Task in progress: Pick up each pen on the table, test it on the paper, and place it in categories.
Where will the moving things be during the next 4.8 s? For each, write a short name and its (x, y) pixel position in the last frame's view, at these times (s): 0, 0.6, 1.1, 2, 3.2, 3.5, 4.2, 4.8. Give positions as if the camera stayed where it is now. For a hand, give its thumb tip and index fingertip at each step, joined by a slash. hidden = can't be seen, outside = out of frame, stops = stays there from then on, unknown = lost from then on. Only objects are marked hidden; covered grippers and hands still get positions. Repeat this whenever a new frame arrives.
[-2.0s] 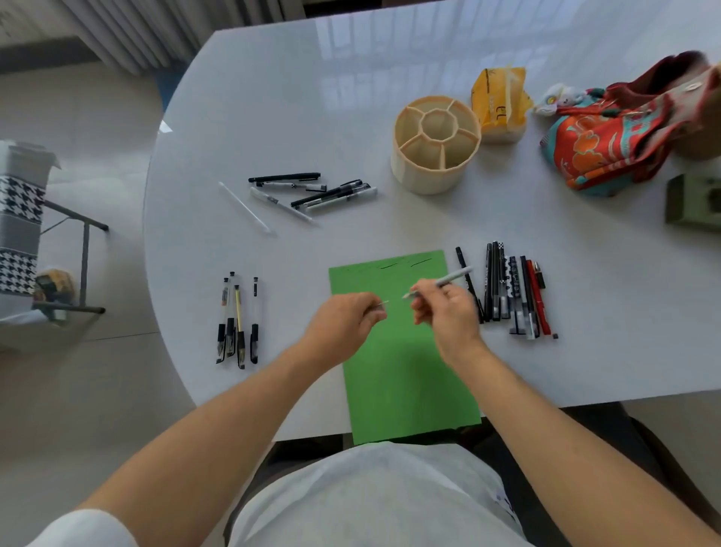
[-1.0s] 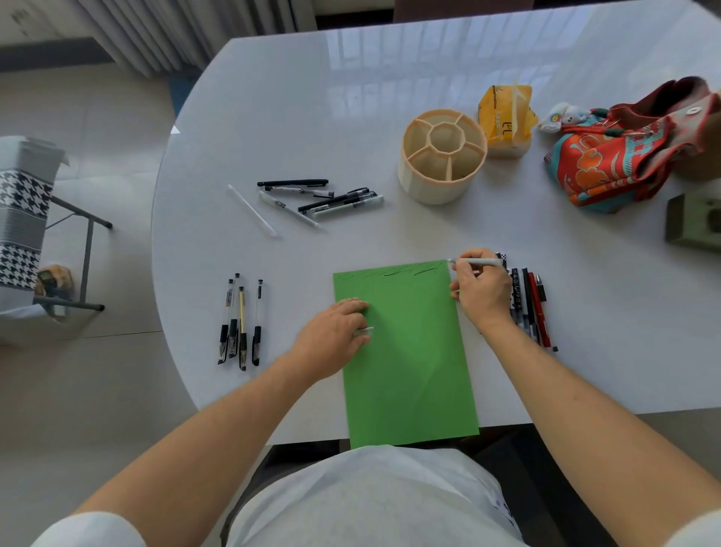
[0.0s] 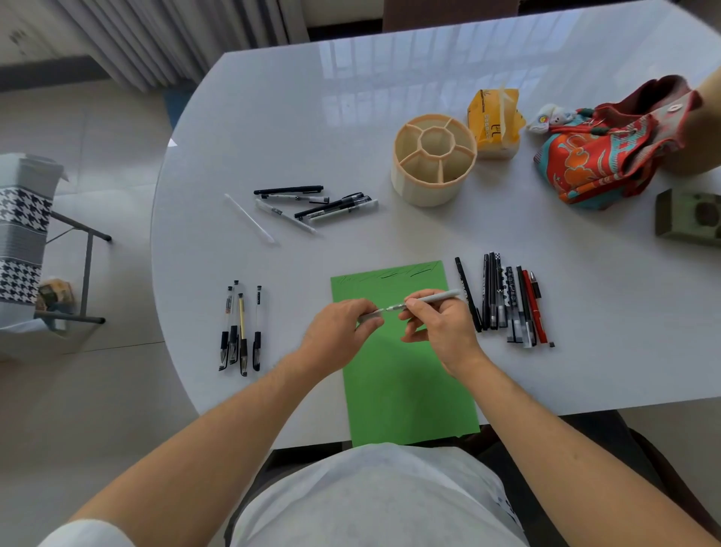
green paper sheet: (404, 354) (404, 354) (412, 355) (387, 357) stops
light grey pen: (426, 300) (413, 299) (464, 286) hidden hidden hidden hidden (474, 286)
white pen: (286, 218) (286, 218) (286, 218) (271, 216) (468, 271) (454, 264) (452, 269) (409, 303)
left hand: (380, 315)/(375, 316) (386, 315)/(380, 317) (353, 340)/(360, 316) (313, 342)/(330, 320) (350, 316)/(345, 323) (365, 332)/(364, 329) (365, 324)/(363, 318) (379, 321)/(371, 329)
right hand: (409, 302)/(406, 305) (400, 302)/(397, 309) (465, 289)/(467, 282) (310, 228)/(300, 222) (449, 272)/(441, 282) (440, 265)/(437, 269) (438, 273)/(438, 274) (395, 309)/(395, 310)

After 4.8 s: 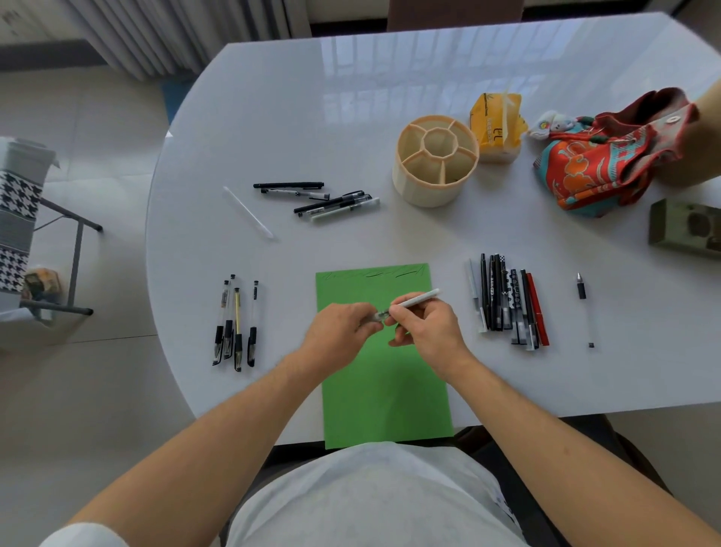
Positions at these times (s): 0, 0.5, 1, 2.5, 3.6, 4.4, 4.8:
white pen: (410, 302) (412, 311) (414, 308) (447, 283) stops
pale green pen: (345, 210) (345, 210) (345, 210) (351, 238) (340, 281) (371, 287) (368, 300)
left hand: (377, 320)/(369, 328) (386, 340)/(380, 348) (394, 338)/(387, 342) (325, 331)/(326, 310) (324, 330)/(318, 331) (328, 316)/(326, 322) (335, 317)/(329, 327)
right hand: (393, 308)/(393, 309) (396, 317)/(395, 319) (402, 310)/(400, 317) (355, 241)/(352, 239) (334, 283)/(328, 282) (361, 291)/(362, 292) (362, 301)/(362, 305)

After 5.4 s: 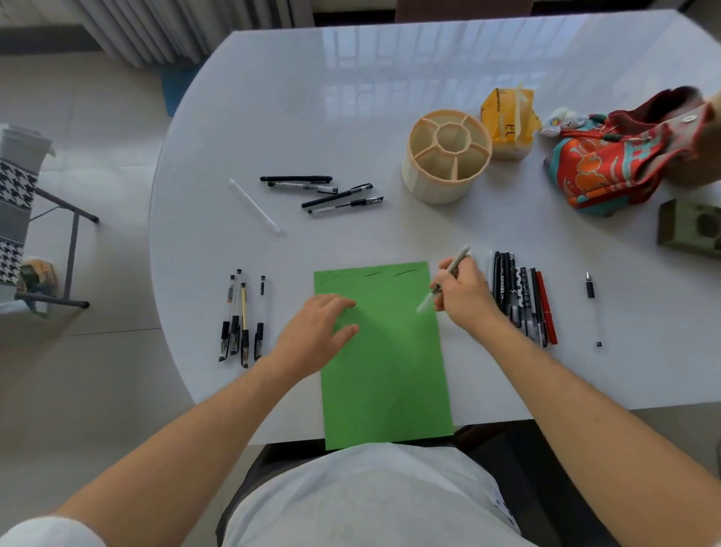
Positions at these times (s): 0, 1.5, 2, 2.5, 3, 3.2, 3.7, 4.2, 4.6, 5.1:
pale green pen: (445, 277) (466, 288) stops
clear pen with black grip and cap: (347, 205) (368, 281) (362, 271) (359, 270) (381, 285) (380, 291) (416, 278) (441, 273) (452, 292) (452, 292)
black pen with clear cap: (337, 196) (337, 196) (337, 196) (337, 196) (337, 196) (337, 196) (337, 196) (337, 196) (337, 196) (350, 229)
left hand: (356, 325)/(350, 302) (340, 308)/(335, 324) (328, 324)/(325, 324) (328, 322)/(324, 324) (338, 311)/(333, 313) (346, 312)/(341, 319) (363, 324)/(355, 300) (328, 335)/(334, 319) (322, 335)/(335, 319) (321, 337)/(334, 320)
right hand: (441, 269)/(440, 271) (357, 287)/(352, 289) (349, 276)/(346, 276) (352, 273)/(350, 272) (371, 292)/(368, 293) (367, 296)/(365, 299) (407, 280)/(404, 287) (453, 286)/(456, 270) (360, 205)/(346, 189) (364, 236)/(360, 228)

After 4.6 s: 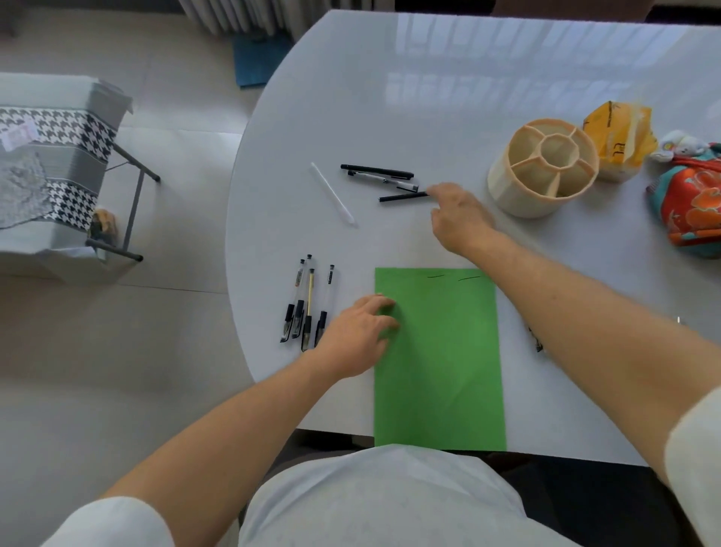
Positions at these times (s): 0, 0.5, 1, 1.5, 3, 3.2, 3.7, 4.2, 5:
black pen with clear cap: (410, 196) (424, 231) (465, 305) (481, 308) (464, 282) (473, 304) (456, 284) (476, 290) (475, 319)
left hand: (385, 334)/(398, 321) (384, 336)/(397, 321) (431, 328)/(435, 316) (444, 325)/(433, 336) (400, 334)/(400, 331) (404, 328)/(401, 327) (405, 329)/(400, 328) (407, 325)/(403, 325) (435, 328)/(423, 339)
right hand: (443, 208)/(430, 189) (441, 241)/(437, 231) (454, 306)/(450, 310) (469, 308)/(458, 320) (455, 281)/(449, 283) (463, 302)/(458, 303) (443, 282)/(440, 283) (465, 286)/(460, 289) (453, 316)/(448, 324)

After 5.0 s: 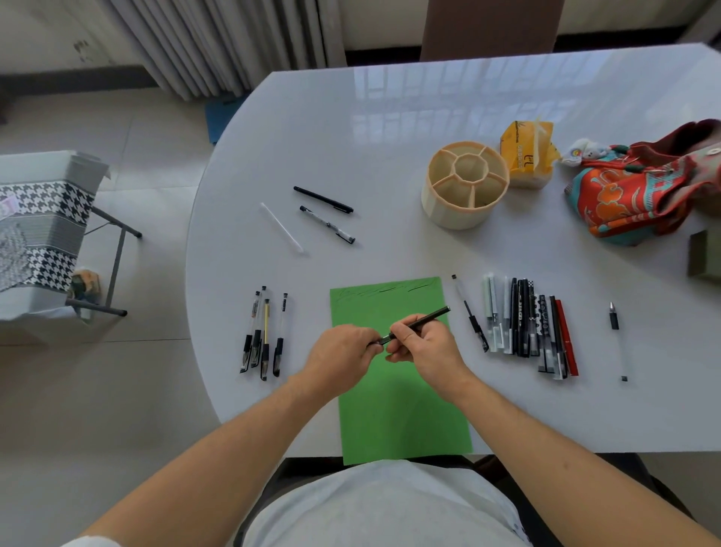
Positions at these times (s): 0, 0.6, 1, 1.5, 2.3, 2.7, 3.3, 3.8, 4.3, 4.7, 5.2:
black pen with clear cap: (413, 326) (442, 311) (464, 309) stops
white pen with black ends: (327, 224) (327, 224) (327, 224) (321, 222) (404, 323) (433, 317) (404, 298) (417, 292) (415, 323) (412, 325) (426, 312)
left hand: (380, 340)/(370, 352) (383, 340)/(380, 326) (347, 354)/(353, 334) (339, 359)/(350, 336) (377, 348)/(379, 342) (368, 342)/(359, 356) (363, 365)/(360, 357) (361, 361)/(360, 354) (374, 343)/(370, 336) (380, 343)/(375, 350) (398, 338)/(393, 337)
right hand: (395, 326)/(392, 335) (430, 307)/(433, 326) (458, 298)/(461, 289) (344, 231)/(340, 223) (388, 331)/(386, 331) (413, 314)/(406, 330) (393, 300)/(391, 303) (412, 294)/(407, 299) (410, 327)/(406, 327) (406, 326)/(404, 327) (424, 308)/(418, 318)

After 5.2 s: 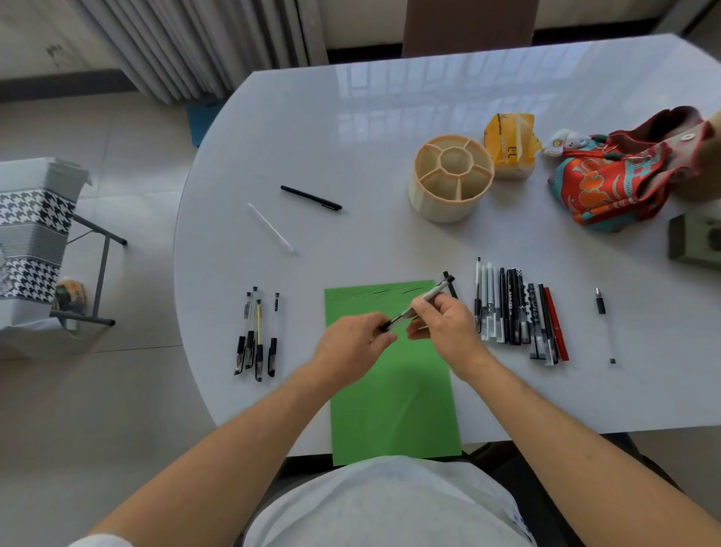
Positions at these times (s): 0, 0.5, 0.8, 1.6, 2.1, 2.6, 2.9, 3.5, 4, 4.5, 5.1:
white pen with black ends: (418, 305) (449, 295) (447, 286) stops
all-black capped pen: (311, 197) (311, 197) (311, 197) (384, 253) (408, 310) (449, 285) (413, 302) (411, 289) (418, 315) (411, 312) (452, 298)
left hand: (392, 332)/(387, 331) (340, 354)/(352, 332) (334, 351)/(350, 328) (341, 345)/(349, 334) (379, 331)/(374, 343) (350, 330)/(348, 330) (353, 345)/(352, 341) (352, 341)/(352, 338) (360, 329)/(360, 326) (376, 324)/(370, 334) (340, 346)/(350, 330)
right hand: (417, 301)/(411, 311) (463, 303)/(461, 296) (371, 226)/(370, 214) (377, 263)/(380, 258) (399, 311)/(394, 317) (437, 284)/(435, 286) (403, 303)/(399, 298) (405, 290)/(401, 288) (407, 315)/(404, 316) (401, 313)/(398, 320) (450, 297)/(450, 289)

